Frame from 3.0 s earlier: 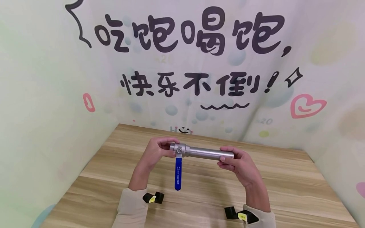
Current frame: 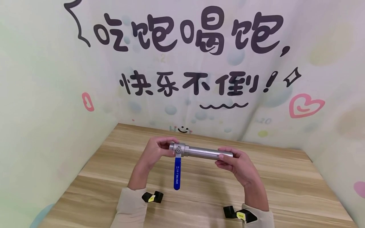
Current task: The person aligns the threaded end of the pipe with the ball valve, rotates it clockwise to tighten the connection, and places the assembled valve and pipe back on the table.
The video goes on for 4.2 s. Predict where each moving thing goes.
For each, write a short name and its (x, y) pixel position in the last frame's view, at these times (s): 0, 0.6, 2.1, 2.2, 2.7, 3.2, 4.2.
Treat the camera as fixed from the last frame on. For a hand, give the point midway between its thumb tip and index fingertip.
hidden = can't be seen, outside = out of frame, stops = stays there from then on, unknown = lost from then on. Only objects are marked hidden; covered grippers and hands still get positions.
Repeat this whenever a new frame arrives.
silver metal pipe: (210, 153) (210, 154) (210, 153) (210, 153) (211, 153) (213, 154) (203, 159)
right hand: (218, 153) (218, 153) (217, 152) (217, 153) (219, 152) (218, 151) (210, 158)

